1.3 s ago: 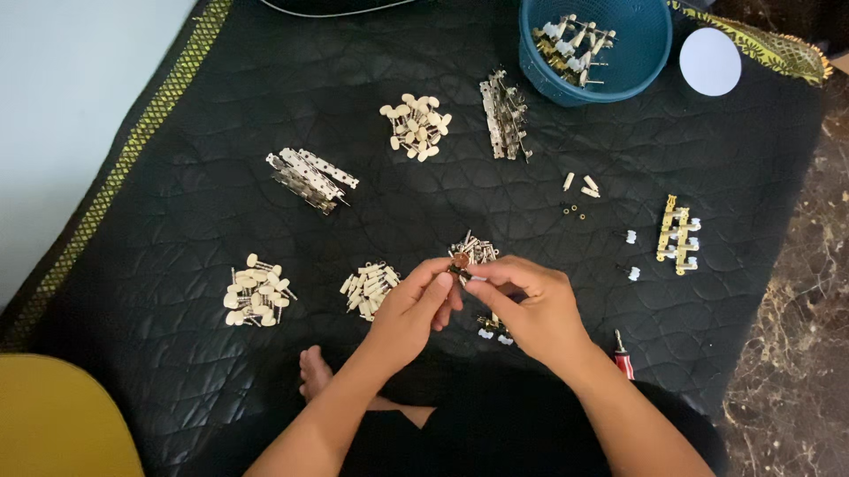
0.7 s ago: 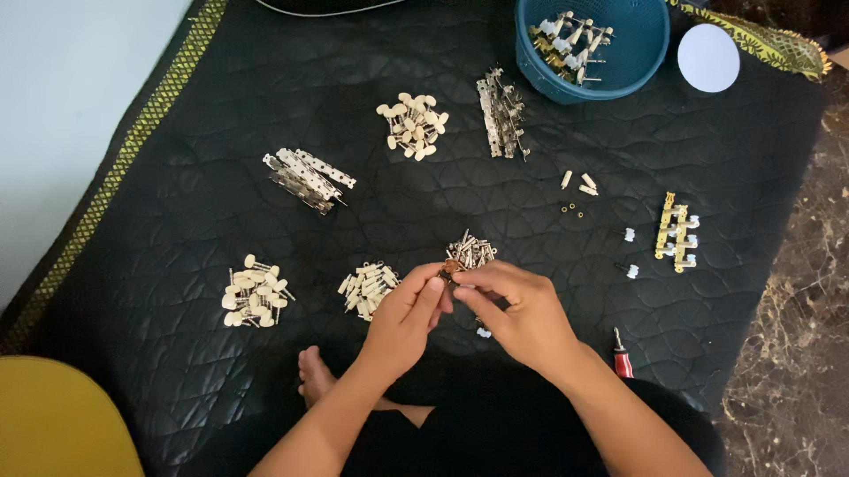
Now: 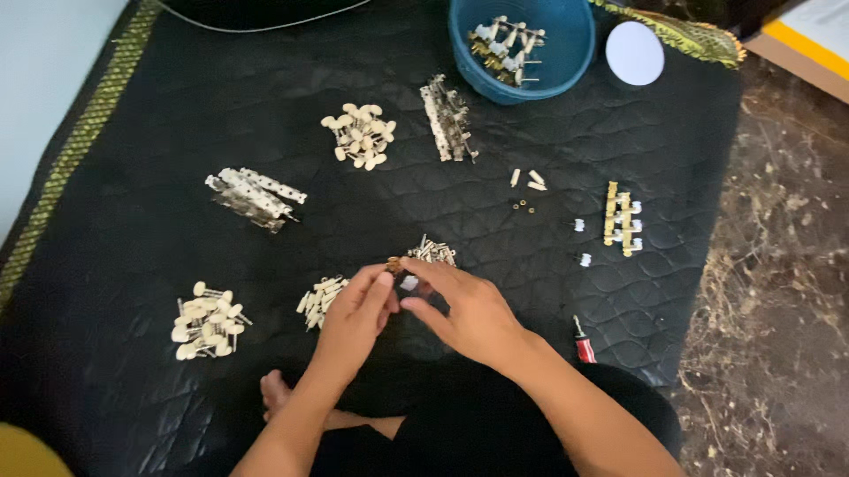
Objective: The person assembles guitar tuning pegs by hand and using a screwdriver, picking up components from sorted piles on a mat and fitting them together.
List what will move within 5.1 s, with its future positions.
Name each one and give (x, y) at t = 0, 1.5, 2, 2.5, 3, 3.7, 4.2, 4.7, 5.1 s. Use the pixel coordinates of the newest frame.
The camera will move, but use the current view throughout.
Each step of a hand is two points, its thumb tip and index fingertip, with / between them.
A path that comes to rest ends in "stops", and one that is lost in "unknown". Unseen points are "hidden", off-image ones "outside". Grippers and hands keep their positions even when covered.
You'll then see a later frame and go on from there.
gold and black tuner plate assembly: (397, 270) (416, 284) (424, 300) (432, 305) (433, 310) (430, 308) (409, 284) stops
cream roller post: (537, 186) (506, 172) (445, 288) (438, 296) hidden hidden hidden hidden hidden
left hand: (384, 276)/(403, 270) (406, 295)/(423, 278) (407, 310)/(428, 291) (408, 311)/(435, 284) (410, 313)/(439, 289) (417, 316)/(434, 288) (400, 294)/(412, 267) stops
right hand: (407, 301)/(398, 264) (508, 180)/(511, 163) (466, 290)/(462, 274) (449, 296)/(439, 286) (447, 299)/(432, 291) (434, 293)/(424, 287) (541, 176)/(532, 170) (529, 212)/(541, 197) (532, 219)/(529, 222)

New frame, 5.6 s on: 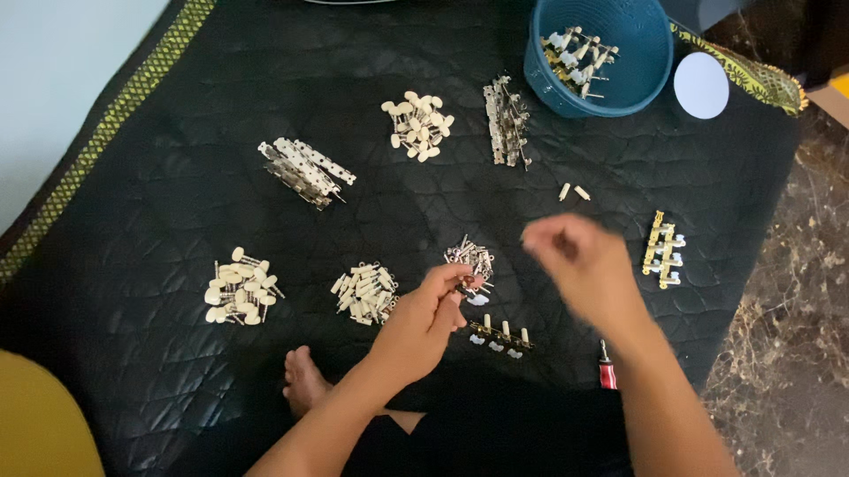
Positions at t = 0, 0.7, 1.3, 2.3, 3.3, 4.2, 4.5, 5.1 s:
gold and black tuner plate assembly: (468, 286) (470, 297) (469, 299) (470, 302) (482, 311) (484, 318) stops
cream roller post: hidden hidden hidden hidden (480, 284) (462, 285) stops
left hand: (451, 297)/(467, 272) (461, 308)/(478, 279) (461, 310)/(478, 284) (459, 314)/(475, 288) (474, 328)/(491, 292) stops
right hand: (532, 242)/(529, 237) (482, 306)/(473, 298) (482, 307)/(475, 298) (483, 308)/(477, 304) (486, 318)/(490, 285) (494, 323)/(492, 291) stops

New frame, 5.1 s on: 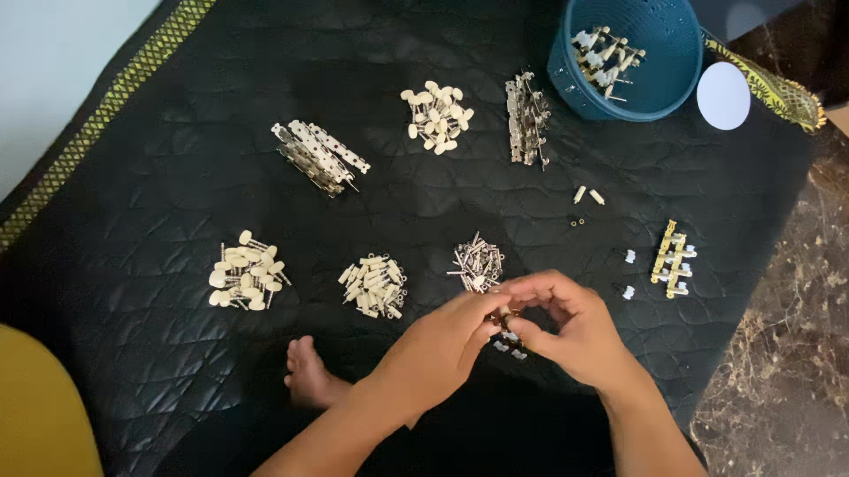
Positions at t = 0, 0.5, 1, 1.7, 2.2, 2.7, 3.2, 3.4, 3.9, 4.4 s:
gold and black tuner plate assembly: (503, 317) (502, 314) (499, 309) (493, 305) (495, 303) (488, 301) (482, 286) (484, 284) (486, 293) (491, 301)
left hand: (489, 326)/(508, 298) (481, 330)/(500, 300) (479, 316)/(499, 288) (476, 314)/(496, 287) (478, 310)/(502, 284) (474, 309)/(487, 285) (470, 293)/(483, 267) (470, 293)/(484, 267) (471, 300)/(484, 271) (479, 307)/(494, 281)
right hand: (512, 322)/(508, 291) (507, 321)/(503, 295) (509, 314)/(505, 291) (497, 303)/(494, 288) (509, 293)/(496, 283) (529, 265)/(500, 270) (575, 218)/(573, 215) (580, 215)/(578, 215) (593, 222)/(577, 223) (508, 307)/(500, 299)

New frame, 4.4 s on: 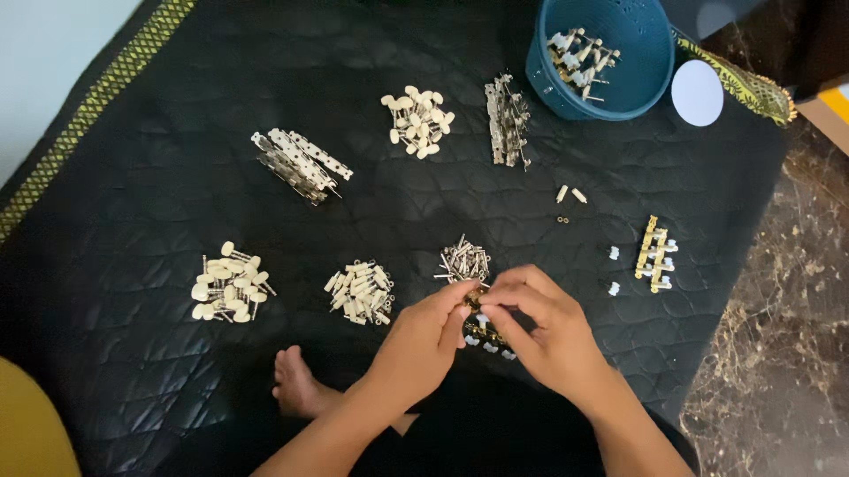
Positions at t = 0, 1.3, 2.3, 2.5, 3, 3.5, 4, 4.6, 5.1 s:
cream roller post: hidden (468, 284) (469, 282) (469, 283) (473, 284) hidden hidden hidden (445, 293)
stars-and-stripes screwdriver: (605, 372) (605, 372) (605, 372) (605, 372) (605, 372) (605, 372) (652, 358) (517, 375) (508, 369)
right hand: (489, 309)/(482, 301) (484, 309)/(482, 311) (485, 309)/(484, 309) (485, 309)/(482, 310) (492, 310)/(485, 309) (616, 305)/(618, 313) (668, 362)/(640, 359) (534, 407)/(538, 377) (528, 397)/(527, 366)

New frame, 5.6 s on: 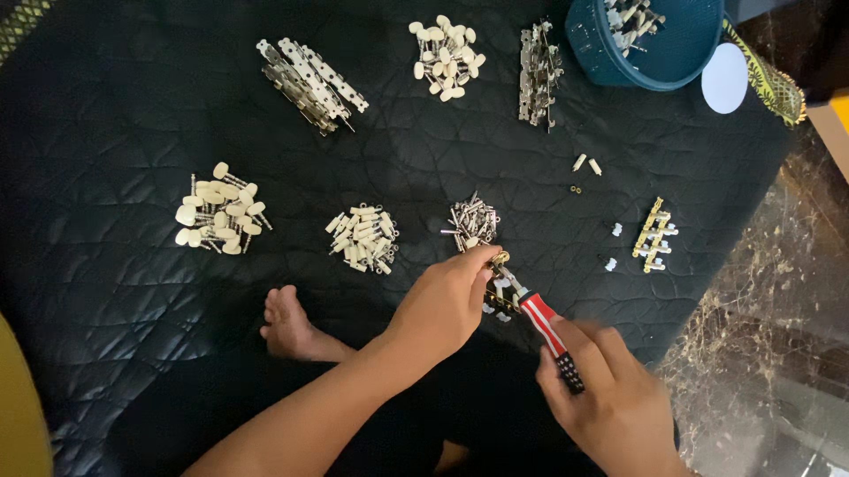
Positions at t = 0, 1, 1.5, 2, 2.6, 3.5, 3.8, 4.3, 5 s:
gold and black tuner plate assembly: (499, 264) (503, 278) (498, 285) (497, 279) (498, 277) (505, 358) (510, 384) (516, 387) (505, 397)
cream roller post: (472, 244) (484, 261) (481, 268) (478, 263) (482, 293) (489, 339) (497, 362) (506, 368) (499, 376)
stars-and-stripes screwdriver: (544, 322) (561, 326) (554, 334) (547, 334) (546, 334) (542, 409) (535, 442) (526, 441) (531, 448)
left hand: (488, 273)/(498, 250) (481, 296)/(501, 263) (474, 307)/(498, 270) (472, 300)/(494, 263) (483, 292)/(499, 262) (499, 372)/(507, 344) (498, 400)/(509, 358) (501, 384)/(494, 333) (505, 384)/(509, 371)
right hand: (549, 352)/(558, 321) (557, 357)/(589, 327) (547, 359)/(578, 325) (534, 377)/(571, 336) (546, 365)/(562, 342) (546, 450)/(564, 421) (534, 476)/(552, 449) (523, 472)/(547, 454) (523, 471)/(552, 456)

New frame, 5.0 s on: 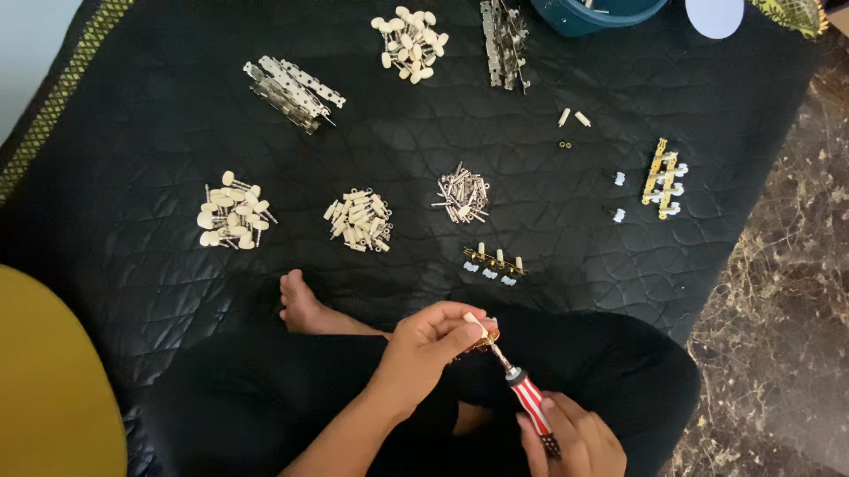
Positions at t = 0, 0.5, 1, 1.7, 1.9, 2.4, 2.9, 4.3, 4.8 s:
gold and black tuner plate assembly: (482, 341) (480, 337) (474, 328) (474, 338) (468, 331) (464, 323) (467, 326) (464, 318) (461, 319)
cream roller post: (474, 322) (465, 321) (453, 313) (457, 323) (451, 314) (445, 307) (451, 311) (445, 303) (444, 302)
stars-and-stripes screwdriver: (529, 397) (530, 397) (531, 381) (529, 385) (523, 382) (523, 371) (525, 373) (517, 375) (516, 370)
left hand: (478, 327)/(486, 317) (475, 330)/(480, 328) (462, 318)/(469, 328) (466, 328)/(475, 335) (460, 320)/(470, 328) (455, 312)/(466, 322) (459, 316)/(471, 322) (453, 308)/(465, 317) (452, 306)/(464, 316)
right hand: (521, 418)/(543, 399) (522, 418)/(540, 385) (526, 401)/(544, 372) (534, 394)/(530, 377) (514, 406)/(530, 379) (520, 390)/(532, 364) (536, 387)/(532, 364) (504, 416)/(537, 364) (512, 396)/(533, 373)

